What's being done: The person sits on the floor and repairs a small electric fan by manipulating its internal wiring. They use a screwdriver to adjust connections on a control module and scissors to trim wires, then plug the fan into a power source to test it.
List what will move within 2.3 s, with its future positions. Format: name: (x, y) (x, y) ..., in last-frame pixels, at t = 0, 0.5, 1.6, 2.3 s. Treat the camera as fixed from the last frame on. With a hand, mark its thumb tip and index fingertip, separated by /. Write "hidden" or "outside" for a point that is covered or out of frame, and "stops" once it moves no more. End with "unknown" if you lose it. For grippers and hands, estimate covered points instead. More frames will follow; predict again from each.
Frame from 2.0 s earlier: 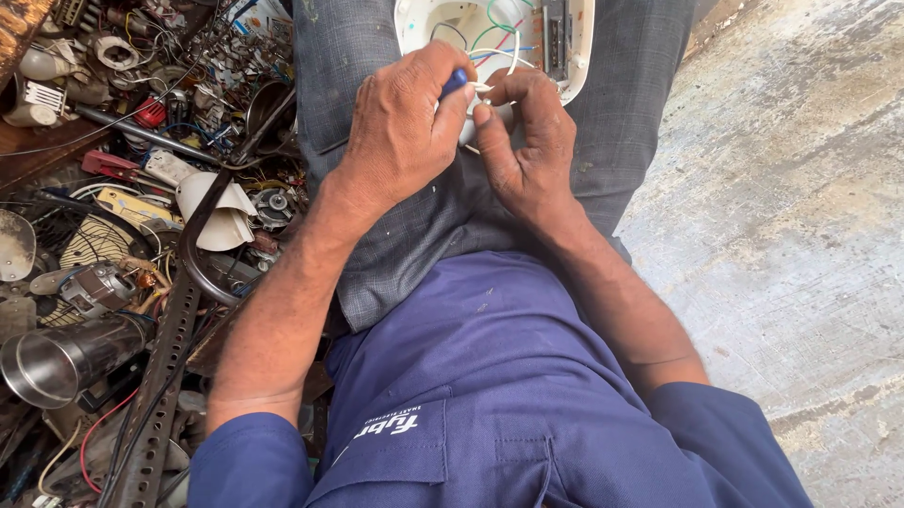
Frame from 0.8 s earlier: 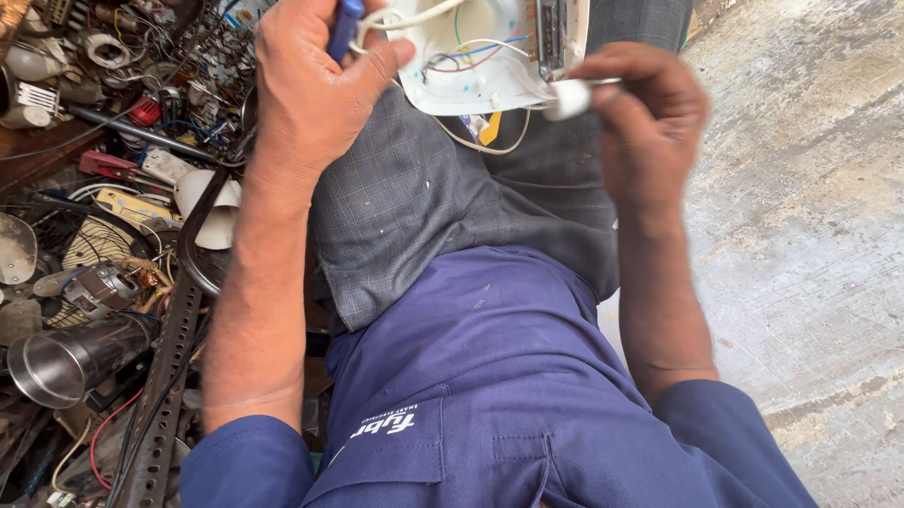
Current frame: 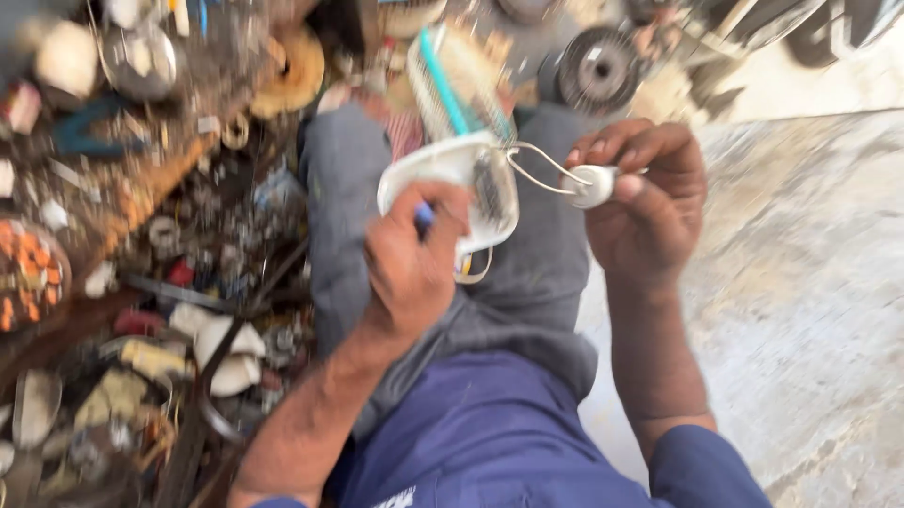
blue-handled screwdriver: (424, 219) (495, 62) outside hidden
white capacitor with two leads: (589, 186) (526, 49) outside outside
left hand: (485, 204)/(483, 194) (538, 52)/(531, 47) outside outside/(500, 3)
right hand: (615, 189)/(625, 175) (539, 74)/(538, 44) outside outside

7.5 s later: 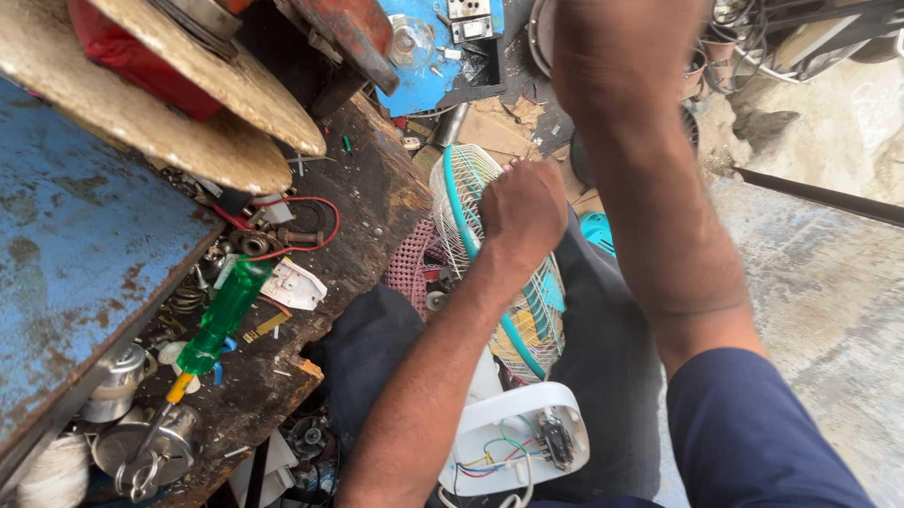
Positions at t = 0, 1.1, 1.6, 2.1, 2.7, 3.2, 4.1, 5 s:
blue-handled screwdriver: hidden (491, 126) (519, 122) (536, 352) outside outside (501, 484) (489, 446)
white capacitor with two leads: hidden (539, 100) (567, 107) (594, 326) outside outside (516, 460) (508, 457)
left hand: (557, 160)/(546, 162) (544, 91)/(537, 82) (582, 76)/(578, 61) (577, 345)/(567, 340) outside outside (516, 476)/(521, 460) (501, 448)/(499, 440)

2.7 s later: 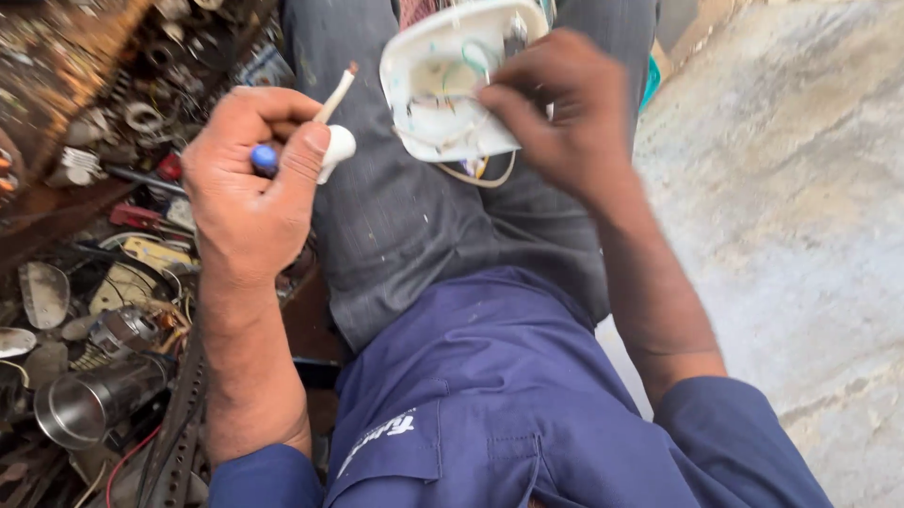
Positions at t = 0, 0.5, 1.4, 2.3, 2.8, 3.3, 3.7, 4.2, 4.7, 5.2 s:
blue-handled screwdriver: (264, 158) (309, 184) (452, 158) (445, 132) (432, 133) (447, 145) (402, 142) (418, 136) stops
white capacitor with two leads: (333, 145) (341, 172) (472, 153) (464, 142) (451, 148) (464, 153) (451, 139) stops
left hand: (321, 122)/(309, 112) (360, 161)/(354, 168) (468, 149)/(475, 129) (458, 137)/(457, 127) (440, 129)/(443, 129) (450, 140)/(453, 136) (448, 128)/(441, 118) (452, 139)/(448, 135) (454, 136)/(452, 127) (448, 132)/(454, 120)
right hand: (490, 95)/(504, 88) (441, 131)/(464, 118) (479, 153)/(480, 150) (474, 140)/(481, 128) (469, 154)/(473, 135) (479, 155)/(490, 151) (467, 152)/(477, 148) (468, 143)/(478, 141) (472, 148)/(480, 143) (469, 136)/(478, 129)

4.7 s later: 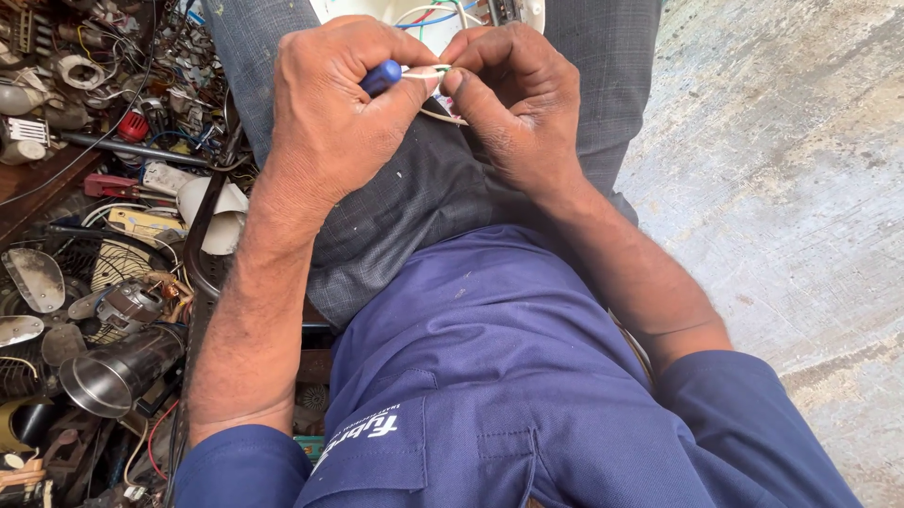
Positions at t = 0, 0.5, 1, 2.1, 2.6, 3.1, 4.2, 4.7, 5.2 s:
blue-handled screwdriver: (380, 78) (375, 71) (400, 88) (413, 87) (321, 111) (324, 101) (385, 109) (383, 100) (377, 94)
white capacitor with two leads: (427, 78) (429, 77) (437, 94) (446, 90) (403, 100) (401, 122) (420, 106) (426, 98) (426, 84)
left hand: (426, 70)/(423, 58) (418, 66)/(423, 48) (438, 70)/(445, 56) (440, 68)/(444, 56) (386, 87)/(376, 76) (378, 77)/(366, 63) (416, 74)/(411, 61) (425, 67)/(412, 53) (412, 57)/(401, 41)
right hand: (451, 81)/(461, 74) (446, 67)/(455, 58) (472, 58)/(461, 74) (470, 63)/(474, 66) (472, 71)/(476, 72) (400, 60)/(428, 36) (435, 78)/(446, 73) (445, 69)/(442, 51) (441, 56)/(450, 37)

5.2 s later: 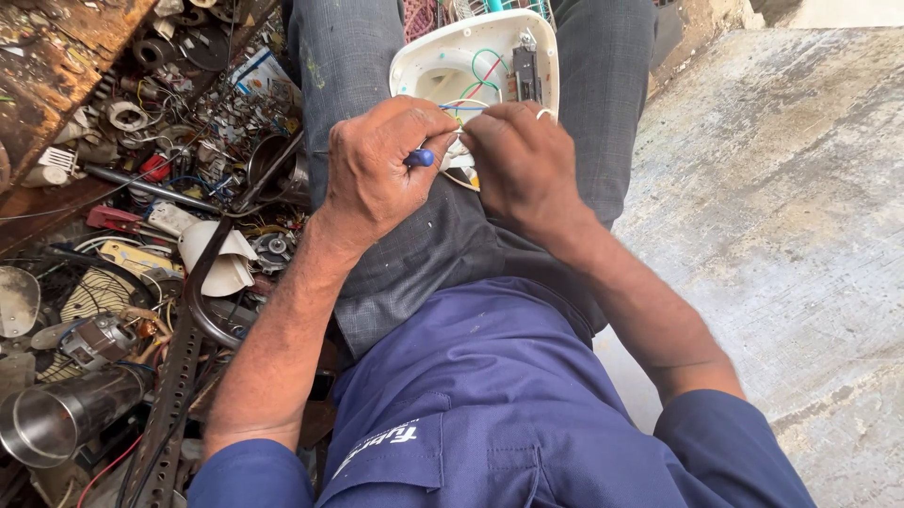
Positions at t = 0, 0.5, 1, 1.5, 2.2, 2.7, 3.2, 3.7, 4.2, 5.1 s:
blue-handled screwdriver: (420, 158) (419, 155) (370, 131) (477, 160) (451, 100) (438, 105) (470, 122) (438, 106) (445, 120) (423, 102)
white capacitor with two leads: (452, 158) (455, 155) (423, 157) stops
left hand: (451, 135)/(447, 122) (452, 131)/(448, 119) (405, 109)/(400, 99) (465, 153)/(483, 127) (465, 97)/(452, 94) (464, 117)/(448, 105) (486, 114)/(479, 107) (467, 101)/(462, 96) (470, 119)/(455, 116) (453, 100)/(454, 75)
right hand: (471, 138)/(480, 126) (467, 131)/(466, 117) (562, 82)/(565, 73) (529, 105)/(542, 87) (520, 110)/(530, 92) (494, 99)/(499, 89) (498, 107)/(503, 101) (543, 101)/(554, 82) (484, 122)/(488, 109) (503, 80)/(512, 73)

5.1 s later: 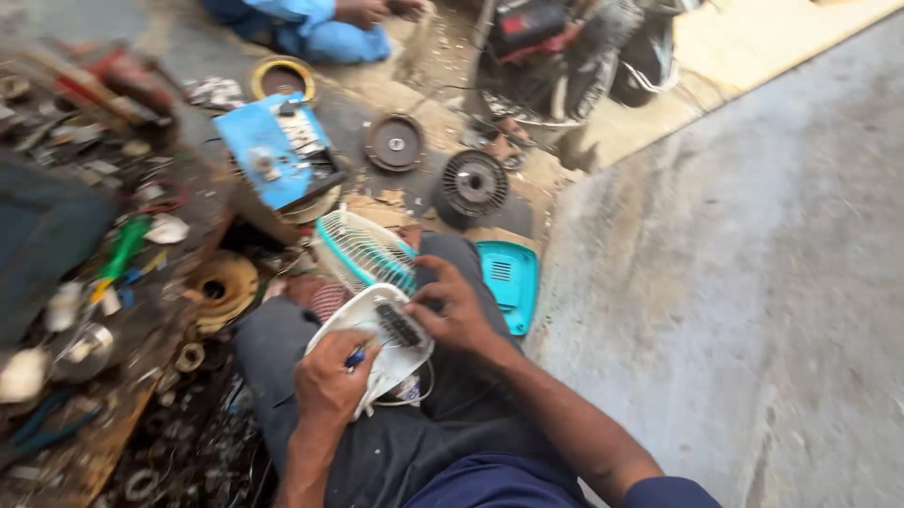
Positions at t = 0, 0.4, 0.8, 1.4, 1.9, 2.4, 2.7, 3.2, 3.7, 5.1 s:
blue-handled screwdriver: (355, 358) (247, 387) outside hidden hidden hidden hidden hidden hidden hidden
orange-handled scissors: hidden outside outside outside outside (421, 381) (483, 306) (463, 338) (428, 371) (422, 375)
left hand: (376, 346)/(368, 331) (252, 400)/(239, 372) outside outside outside (409, 414)/(404, 394) (339, 363)/(341, 356) (387, 328)/(373, 327) (396, 342)/(388, 343) (391, 348)/(390, 352)
right hand: (408, 312)/(413, 305) (457, 276)/(460, 261) (465, 267)/(467, 252) (463, 279)/(465, 263) (434, 290)/(434, 272) (419, 408)/(389, 385) (474, 329)/(463, 309) (469, 368)/(441, 314) (438, 400)/(419, 354) (437, 393)/(413, 351)

